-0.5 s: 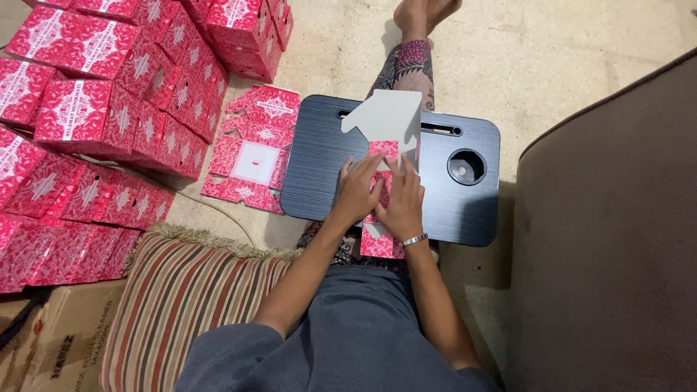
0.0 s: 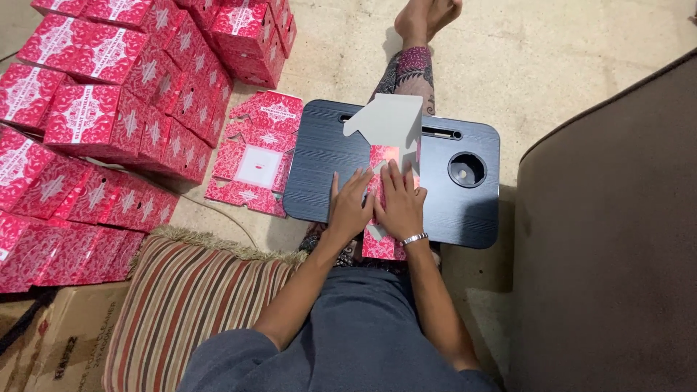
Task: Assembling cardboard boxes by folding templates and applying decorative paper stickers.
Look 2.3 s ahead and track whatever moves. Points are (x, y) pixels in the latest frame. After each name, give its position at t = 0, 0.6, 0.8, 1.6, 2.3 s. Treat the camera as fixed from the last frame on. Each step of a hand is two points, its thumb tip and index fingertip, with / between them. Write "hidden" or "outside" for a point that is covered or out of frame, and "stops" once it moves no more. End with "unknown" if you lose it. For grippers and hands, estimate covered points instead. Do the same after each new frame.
left hand: (374, 193)/(374, 173) (375, 193)/(377, 174) (377, 192)/(377, 169) (374, 166)/(376, 144) (379, 169)/(361, 137)

